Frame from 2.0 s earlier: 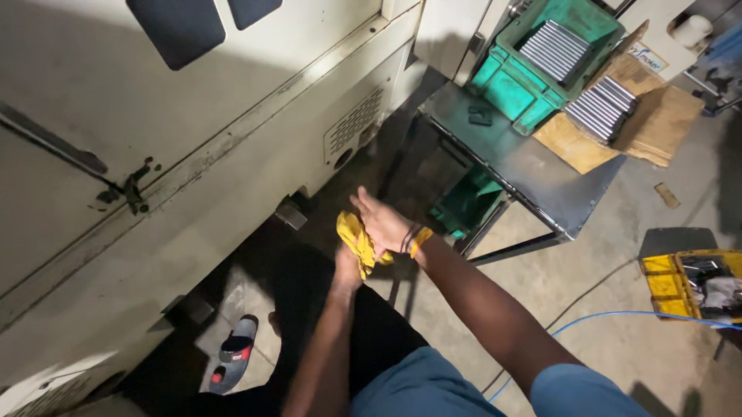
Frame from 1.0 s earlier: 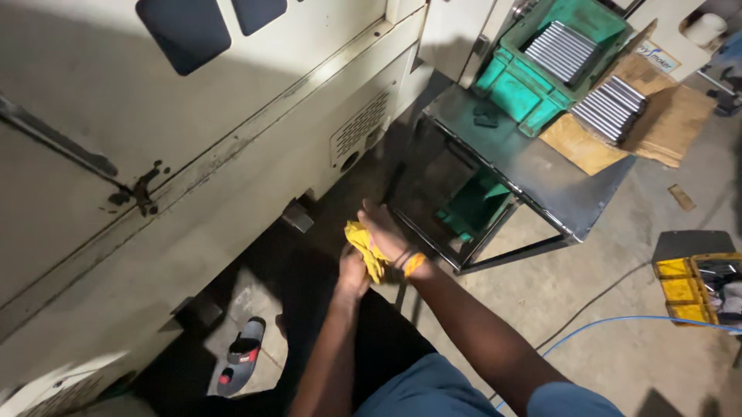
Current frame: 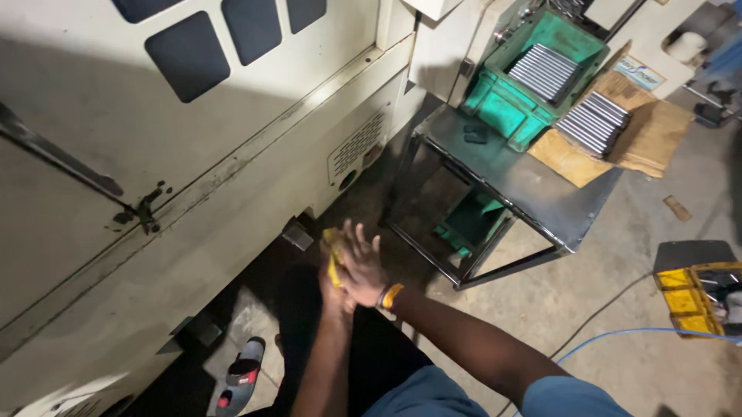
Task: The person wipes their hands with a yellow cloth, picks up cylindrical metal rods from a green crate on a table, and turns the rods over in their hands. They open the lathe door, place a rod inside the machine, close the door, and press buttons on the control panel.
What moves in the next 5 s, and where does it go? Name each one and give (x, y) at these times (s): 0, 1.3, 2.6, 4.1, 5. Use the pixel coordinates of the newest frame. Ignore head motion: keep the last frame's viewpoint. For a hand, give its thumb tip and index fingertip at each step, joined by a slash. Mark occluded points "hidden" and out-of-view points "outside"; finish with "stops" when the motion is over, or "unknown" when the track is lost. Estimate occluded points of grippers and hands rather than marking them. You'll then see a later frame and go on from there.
yellow cloth: (333, 257) (351, 246) (349, 264) (519, 164) (519, 164)
left hand: (325, 247)/(341, 233) (331, 249)/(359, 236) (328, 255)/(351, 239) (332, 251)/(350, 246) (329, 257)/(338, 249)
right hand: (333, 268)/(335, 229) (349, 219)/(351, 226) (337, 244)/(341, 225) (577, 142)/(585, 135) (564, 145)/(580, 124)

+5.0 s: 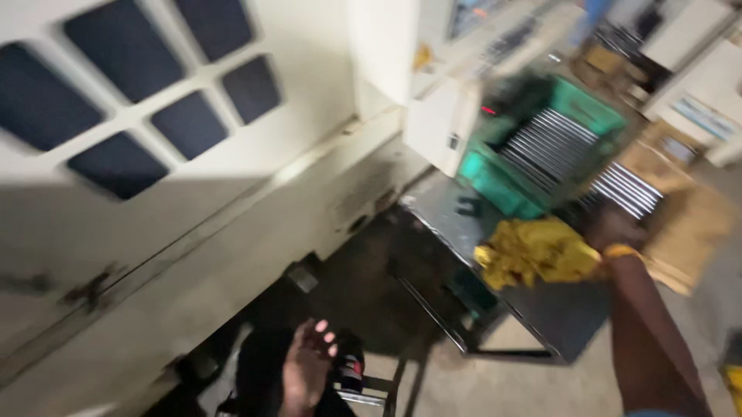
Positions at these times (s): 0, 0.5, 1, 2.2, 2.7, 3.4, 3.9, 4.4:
cylindrical metal rod: hidden hidden hidden (200, 374) (203, 387) outside outside outside
left hand: (299, 330)/(313, 319) (294, 331)/(310, 318) (257, 378)/(266, 357) outside outside outside outside outside
right hand: (586, 221)/(608, 198) (509, 193)/(529, 178) (389, 245)/(401, 232) (170, 392)/(165, 372) (208, 399)/(198, 389) (151, 413)/outside outside outside

